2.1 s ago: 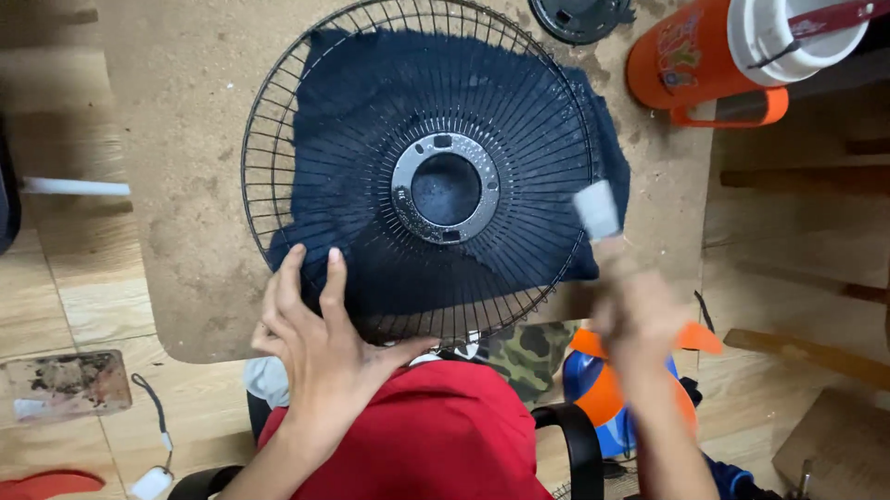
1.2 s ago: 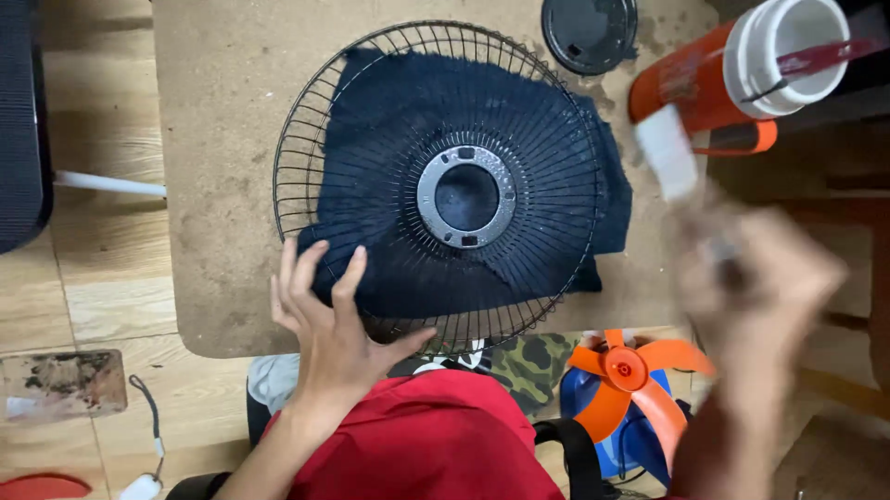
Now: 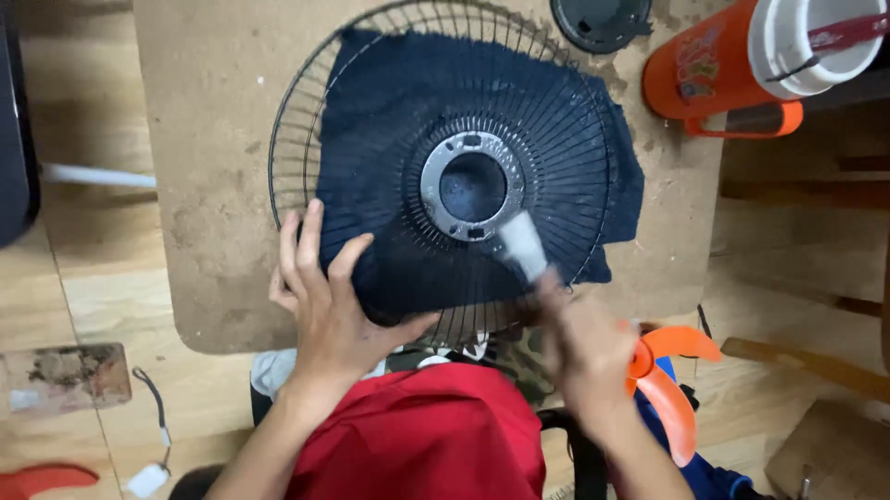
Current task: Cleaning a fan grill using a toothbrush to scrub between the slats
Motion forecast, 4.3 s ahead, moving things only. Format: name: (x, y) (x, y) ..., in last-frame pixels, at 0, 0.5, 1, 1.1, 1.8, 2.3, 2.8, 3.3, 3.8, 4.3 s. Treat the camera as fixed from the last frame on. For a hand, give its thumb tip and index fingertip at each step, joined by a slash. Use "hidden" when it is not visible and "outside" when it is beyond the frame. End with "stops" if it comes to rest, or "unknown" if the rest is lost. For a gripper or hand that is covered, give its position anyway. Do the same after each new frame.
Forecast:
black wire fan grill: (471, 186) (473, 187) (471, 190) (472, 184) (472, 194) (477, 199) (456, 200) (470, 209) stops
white toothbrush: (542, 278) (533, 284) (527, 314) (529, 299) (529, 294) (888, 88) (714, 188) (585, 263) (579, 268) (562, 263)
left hand: (437, 310)/(364, 236) (438, 310)/(365, 234) (416, 325)/(369, 238) (403, 334)/(370, 239) (480, 346)/(402, 277) (398, 260)/(367, 158) (407, 274)/(310, 184) (412, 324)/(327, 215) (432, 303)/(328, 221) (433, 300)/(339, 223)
right hand: (528, 330)/(517, 283) (532, 340)/(515, 310) (536, 325)/(529, 308) (527, 329)/(530, 311) (548, 310)/(542, 289) (867, 112)/(873, 95) unknown

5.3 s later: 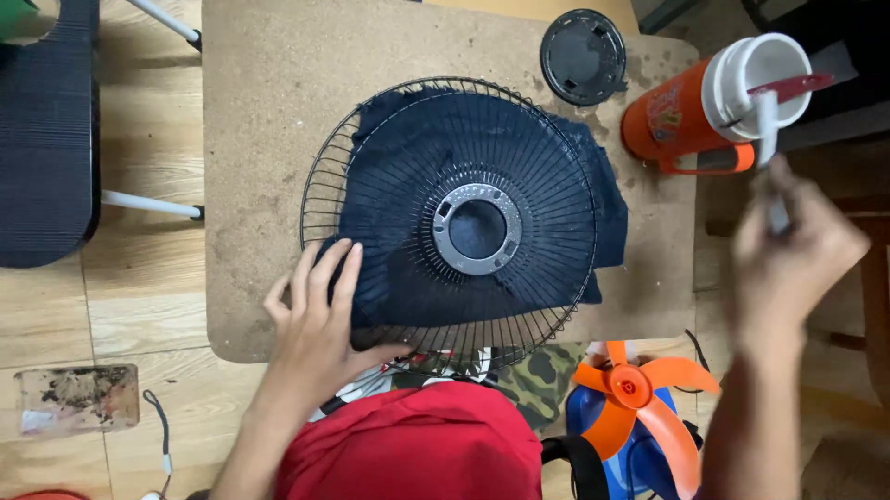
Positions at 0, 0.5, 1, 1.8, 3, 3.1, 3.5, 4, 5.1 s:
white toothbrush: (769, 160) (580, 200) (434, 236) (454, 176) (447, 201) (402, 291) (439, 292) (459, 324) (472, 345)
left hand: (411, 354)/(354, 249) (402, 363)/(345, 255) (399, 357)/(330, 242) (392, 352)/(327, 240) (392, 348)/(326, 241) (391, 348)/(326, 239) (392, 349)/(327, 239) stops
right hand: (754, 183)/(737, 192) (602, 223)/(589, 214) (456, 260)/(436, 243) (476, 220)/(452, 204) (464, 231)/(444, 206) (453, 295)/(420, 269) (468, 315)/(441, 291) (486, 350)/(467, 320) (494, 359)/(491, 345)

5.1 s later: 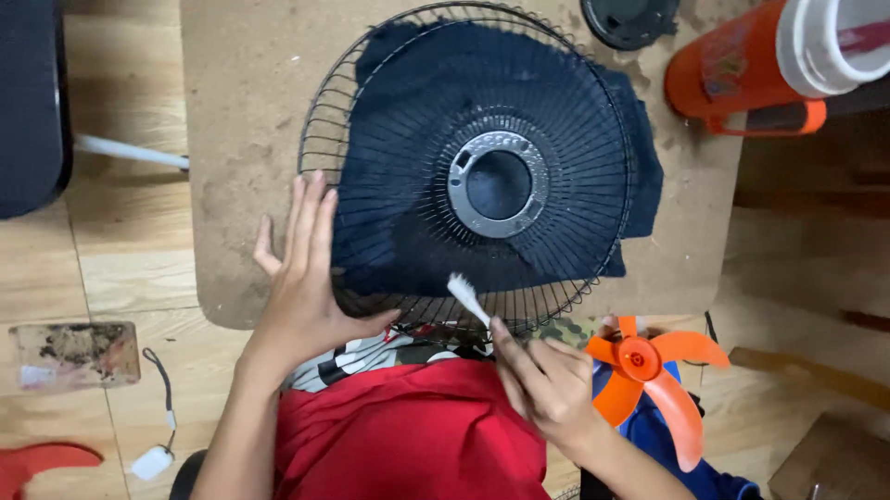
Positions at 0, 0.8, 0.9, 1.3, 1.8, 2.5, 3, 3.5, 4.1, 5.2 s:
white toothbrush: (489, 322) (517, 335) (545, 329) (561, 302) (578, 289) (585, 240) (555, 254) (512, 269) (505, 260) (501, 208)
right hand: (513, 338)/(511, 324) (530, 351)/(529, 344) (541, 348)/(545, 339) (549, 332)/(558, 332) (571, 326)/(558, 337) (575, 279)/(581, 328) (572, 270)/(571, 265) (550, 282)/(539, 254) (565, 287)/(539, 261) (552, 224)/(519, 185)

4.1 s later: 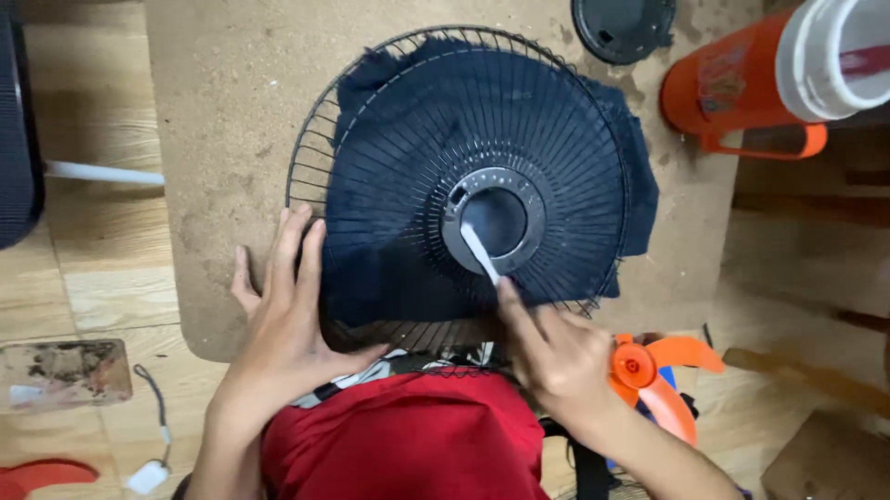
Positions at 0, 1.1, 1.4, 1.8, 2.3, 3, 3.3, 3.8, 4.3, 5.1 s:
white toothbrush: (496, 281) (490, 237) (512, 192) (519, 197) (503, 251) (464, 314) (486, 285) (516, 324) (533, 296) (528, 254)
right hand: (557, 309)/(531, 282) (544, 252)/(508, 214) (536, 254)/(500, 211) (542, 258)/(503, 214) (535, 282)/(502, 253) (515, 338)/(484, 306) (517, 320)/(489, 291) (579, 357)/(553, 304) (591, 318)/(560, 290) (587, 284)/(561, 232)

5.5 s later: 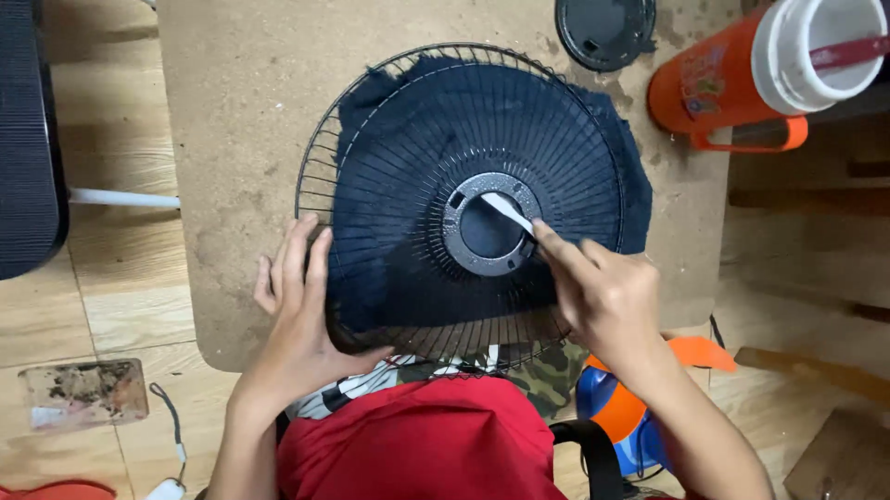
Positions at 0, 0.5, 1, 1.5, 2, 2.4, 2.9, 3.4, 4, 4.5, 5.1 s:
white toothbrush: (531, 228) (549, 146) (527, 181) (560, 202) (579, 224) (581, 244) (542, 179) (552, 180) (525, 172) (565, 307) (478, 284)
right hand: (556, 250)/(545, 225) (571, 183)/(557, 155) (577, 218)/(542, 185) (605, 238)/(567, 205) (624, 253)/(585, 222) (611, 265)/(588, 238) (588, 197)/(550, 179) (614, 188)/(555, 178) (587, 181)/(533, 168) (602, 332)/(578, 302) (527, 311)/(486, 283)

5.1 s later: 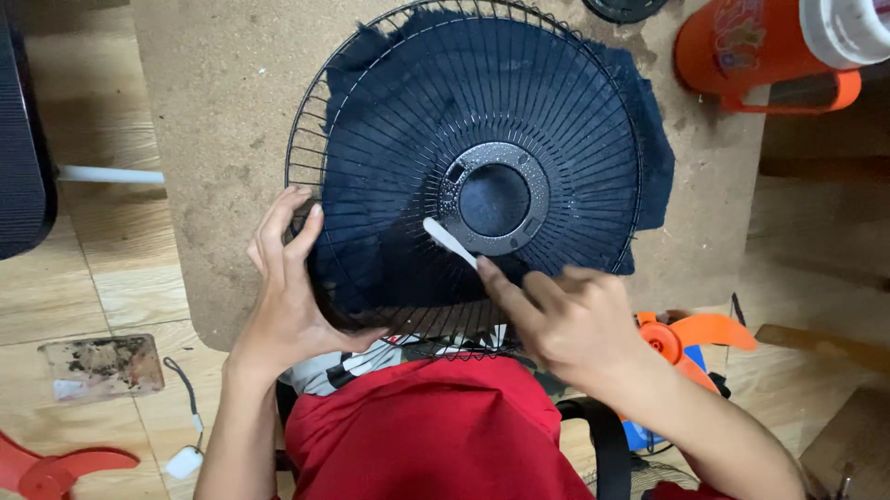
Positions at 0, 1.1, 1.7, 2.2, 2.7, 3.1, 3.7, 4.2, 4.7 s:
white toothbrush: (476, 262) (515, 333) (517, 306) (447, 305) (438, 322) (512, 360) (542, 354) (603, 328) (606, 305)
right hand: (528, 292)/(484, 261) (556, 345)/(523, 325) (538, 333)/(521, 308) (494, 325)/(460, 307) (490, 335)/(455, 320) (543, 366)/(517, 352) (564, 358)/(544, 352) (617, 333)/(602, 324) (631, 313)/(607, 296)

